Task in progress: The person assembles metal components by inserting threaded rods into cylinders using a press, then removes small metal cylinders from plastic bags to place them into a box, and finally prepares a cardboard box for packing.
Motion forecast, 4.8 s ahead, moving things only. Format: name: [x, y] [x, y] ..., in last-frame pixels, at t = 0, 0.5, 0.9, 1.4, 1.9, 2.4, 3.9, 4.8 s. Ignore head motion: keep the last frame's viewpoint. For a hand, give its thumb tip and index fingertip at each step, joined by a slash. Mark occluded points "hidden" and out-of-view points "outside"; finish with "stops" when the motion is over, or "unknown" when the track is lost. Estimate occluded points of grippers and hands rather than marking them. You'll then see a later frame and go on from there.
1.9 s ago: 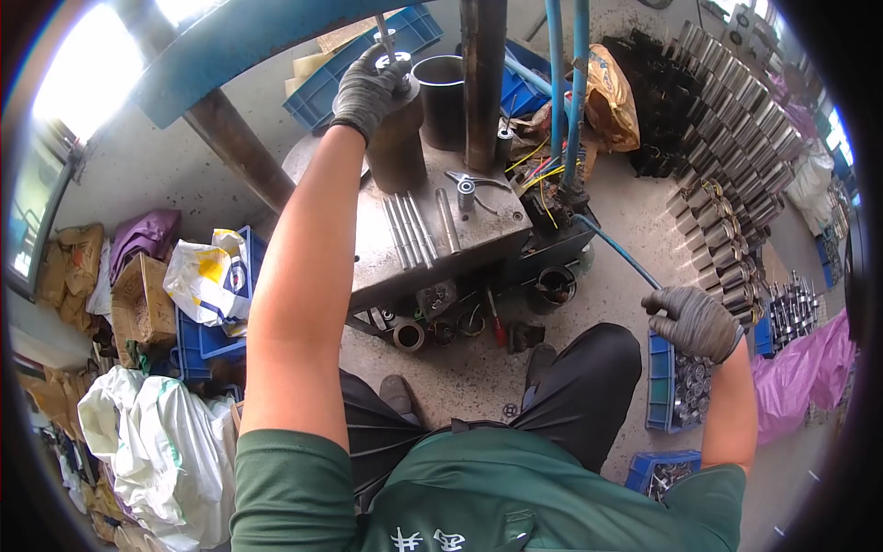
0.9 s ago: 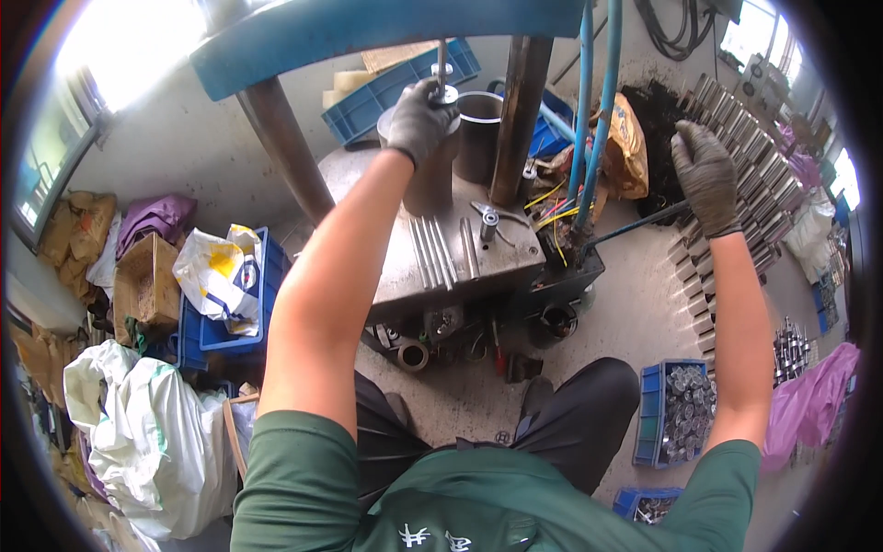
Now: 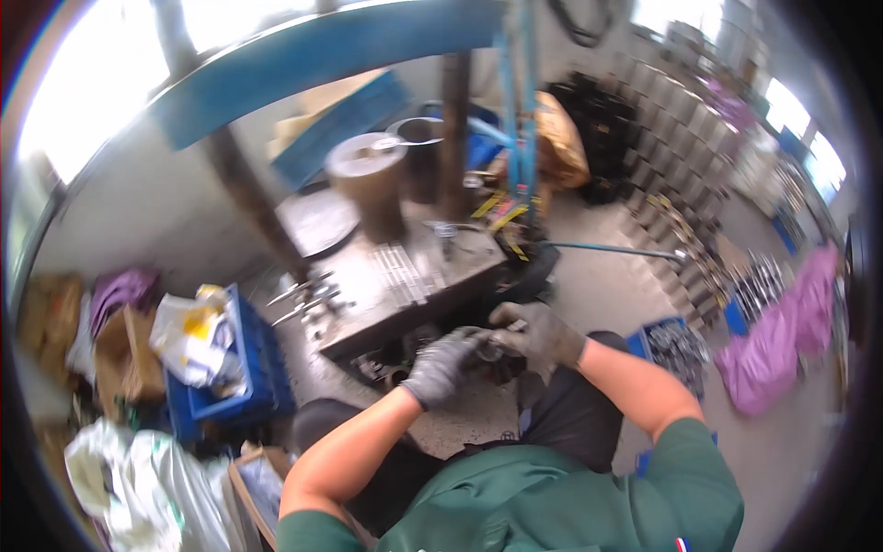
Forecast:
metal shaft with round flange: [488, 348] [608, 352] [696, 478] hidden hidden hidden hidden hidden
metal shaft with round flange: [306, 306] [306, 306] [306, 306] [325, 303] [298, 304] [366, 310] [353, 299] [366, 124]
left hand: [482, 368]/[490, 336] [249, 288]/[258, 283] [253, 302]/[259, 308] [298, 299]/[304, 295] [334, 279]/[334, 279] [361, 282]/[363, 282] [368, 318]/[358, 294] [378, 136]/[365, 115]
right hand: [497, 338]/[497, 323] [616, 347]/[614, 354] [703, 449]/[705, 453] [595, 326]/[594, 317] [459, 251]/[454, 233] [455, 243]/[456, 233] [458, 301]/[455, 289] [456, 328]/[454, 319]

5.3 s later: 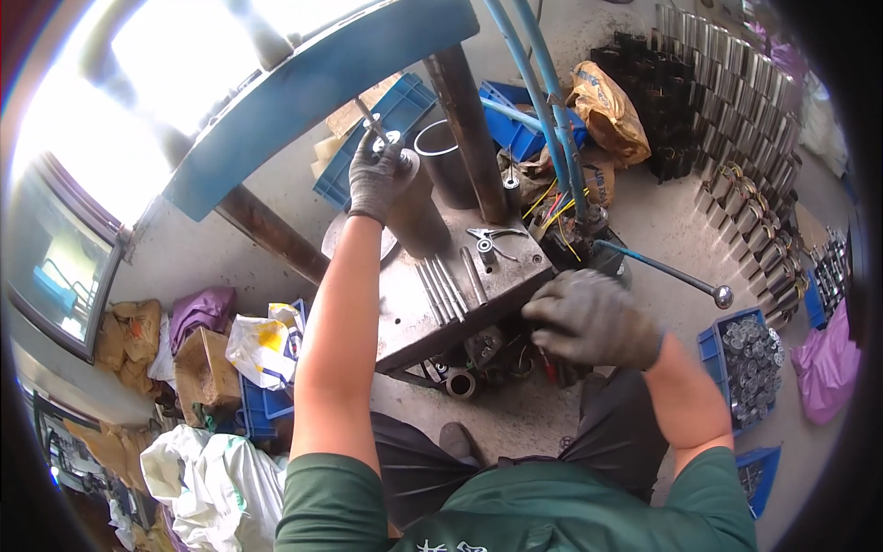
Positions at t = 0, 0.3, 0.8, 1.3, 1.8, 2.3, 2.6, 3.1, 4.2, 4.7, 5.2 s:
blue press lever with ball knob: [664, 268] [650, 262] [644, 279] [641, 278] [642, 276] [640, 240] [639, 215] [640, 280] [637, 276] [640, 280] [634, 214]
right hand: [542, 341]/[535, 309] [674, 296]/[670, 263] [675, 341]/[670, 322] [676, 340]/[672, 325] [678, 343]/[672, 326] [683, 185]/[682, 160] [657, 130]/[653, 105] [683, 347]/[674, 331] [686, 331]/[674, 317] [689, 344]/[677, 335] [654, 129]/[653, 110]

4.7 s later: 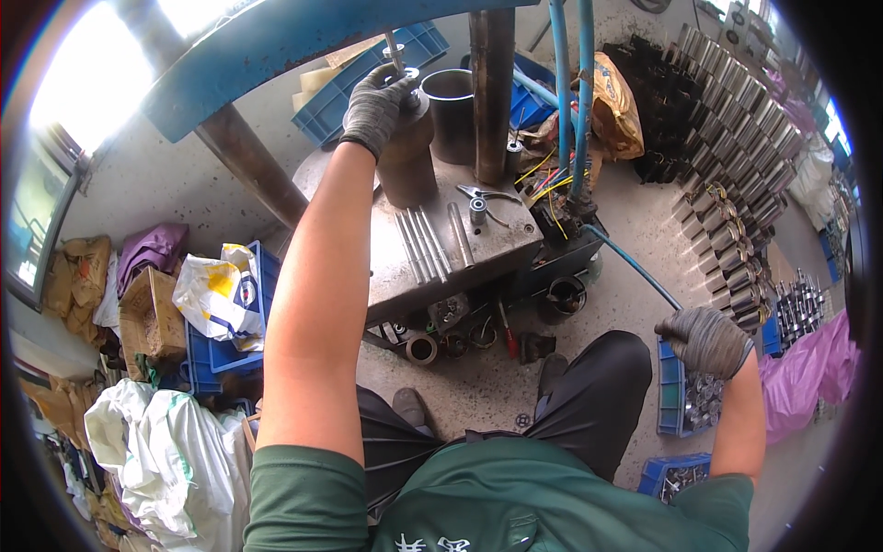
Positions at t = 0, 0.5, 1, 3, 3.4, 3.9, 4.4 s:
blue press lever with ball knob: [642, 270] [652, 205] [629, 186] [659, 259] stops
metal shaft with round flange: hidden hidden hidden [297, 255] [323, 252] [321, 245] [364, 262]
left hand: [415, 75]/[409, 70] [414, 77]/[408, 69] [390, 92]/[382, 74] [267, 256]/[276, 257] [301, 258]/[307, 263] [324, 245]/[321, 249] [342, 232]/[340, 234]
right hand: [675, 341]/[663, 330] [691, 134]/[692, 116] [656, 95]/[660, 89] [636, 358]/[640, 349] [534, 254]/[529, 233] [484, 219]/[484, 198] [488, 207]/[487, 200]

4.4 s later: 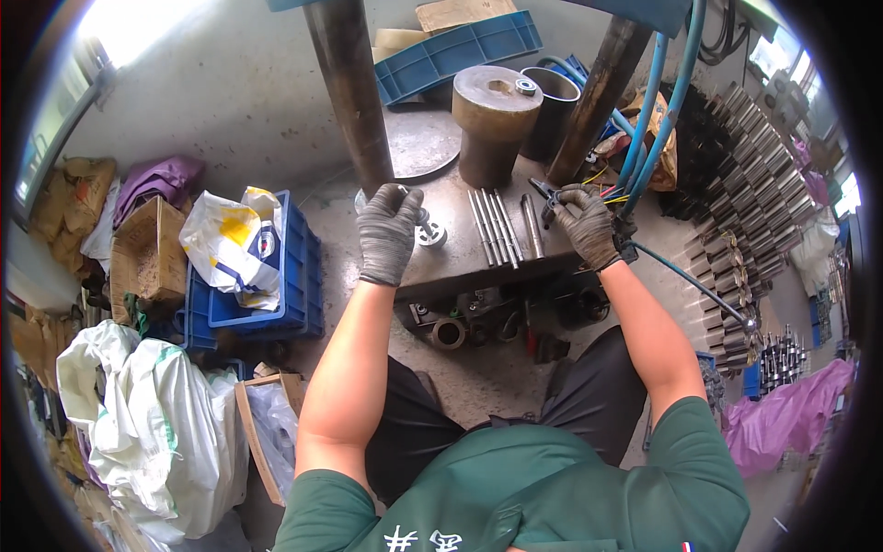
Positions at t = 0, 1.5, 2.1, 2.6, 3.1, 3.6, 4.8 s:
blue press lever with ball knob: [697, 283] [697, 283] [697, 283] [697, 283] [670, 262] [674, 281] [670, 289]
metal shaft with round flange: [428, 233] [420, 230] [486, 50] [487, 55] [492, 58] [500, 57] [499, 55]
left hand: [419, 196]/[417, 198] [416, 216]/[423, 215] [504, 65]/[504, 46] [513, 67]/[504, 44] [520, 68]/[503, 42] [528, 68]/[510, 43] [525, 72]/[510, 44]
right hand: [558, 207]/[559, 200] [550, 289]/[557, 281] [545, 287]/[544, 276] [556, 314]/[554, 301] [692, 298]/[697, 269] [697, 327]/[697, 307] [692, 351]/[688, 335]

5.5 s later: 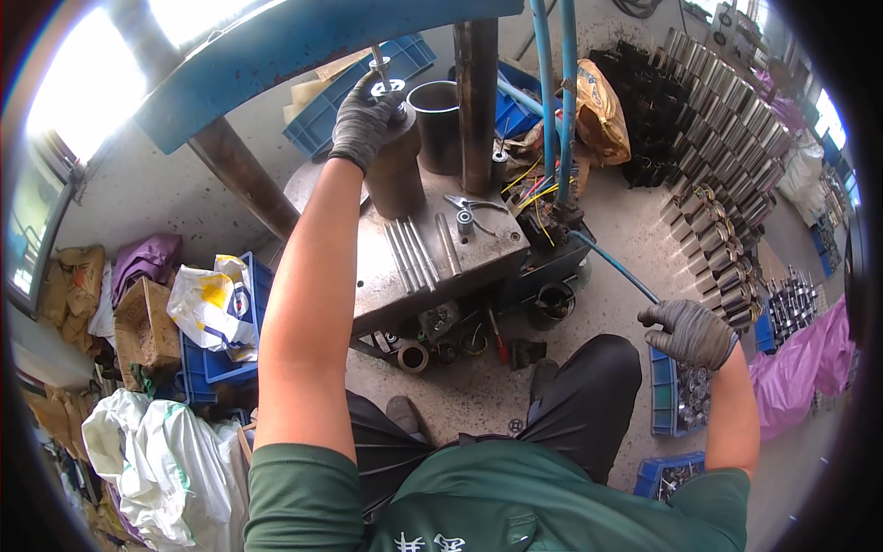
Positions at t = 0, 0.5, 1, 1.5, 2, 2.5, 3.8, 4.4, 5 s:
blue press lever with ball knob: [628, 272] [641, 228] [636, 247] [624, 268] [626, 273] [628, 275] [633, 196] [624, 214] [638, 251]
metal shaft with round flange: [388, 86] [387, 85] [388, 82] [386, 86] [389, 86] [388, 86] [389, 88] [437, 159] [564, 404]
left hand: [408, 97]/[391, 72] [402, 91]/[393, 81] [407, 91]/[394, 82] [403, 90]/[391, 83] [406, 89]/[395, 83] [404, 87]/[395, 82] [405, 90]/[395, 82] [457, 189]/[438, 156] [538, 403]/[554, 375]
right hand: [650, 337]/[645, 319] [694, 175]/[695, 156] [679, 242]/[671, 216] [656, 322]/[650, 307] [655, 338]/[648, 326] [659, 341]/[648, 330] [656, 111]/[656, 94] [663, 147]/[668, 138] [576, 412]/[578, 401]

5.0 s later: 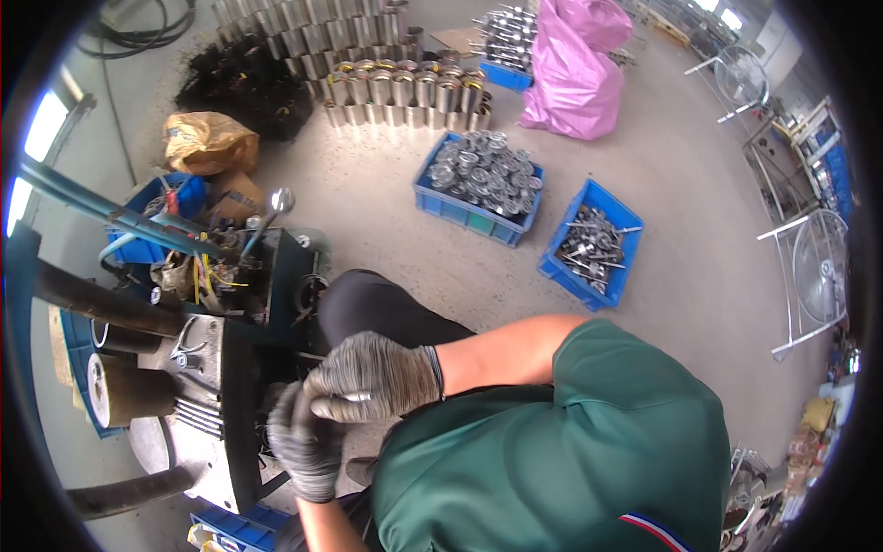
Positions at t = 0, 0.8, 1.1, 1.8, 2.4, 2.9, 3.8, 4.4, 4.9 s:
metal shaft with round flange: [331, 400] [577, 243] hidden hidden hidden hidden hidden hidden hidden
left hand: [333, 410]/[306, 389] [196, 455]/[187, 453] [213, 447]/[202, 443] [186, 441]/[173, 445] outside outside outside outside [375, 540]/outside
right hand: [324, 409]/[320, 397] [566, 245]/[572, 230] [489, 260]/[488, 253] [296, 285]/[290, 283] [297, 322]/[298, 323] [291, 319]/[293, 319] [285, 307]/[287, 308] [288, 287]/[285, 284] [286, 302]/[285, 299]

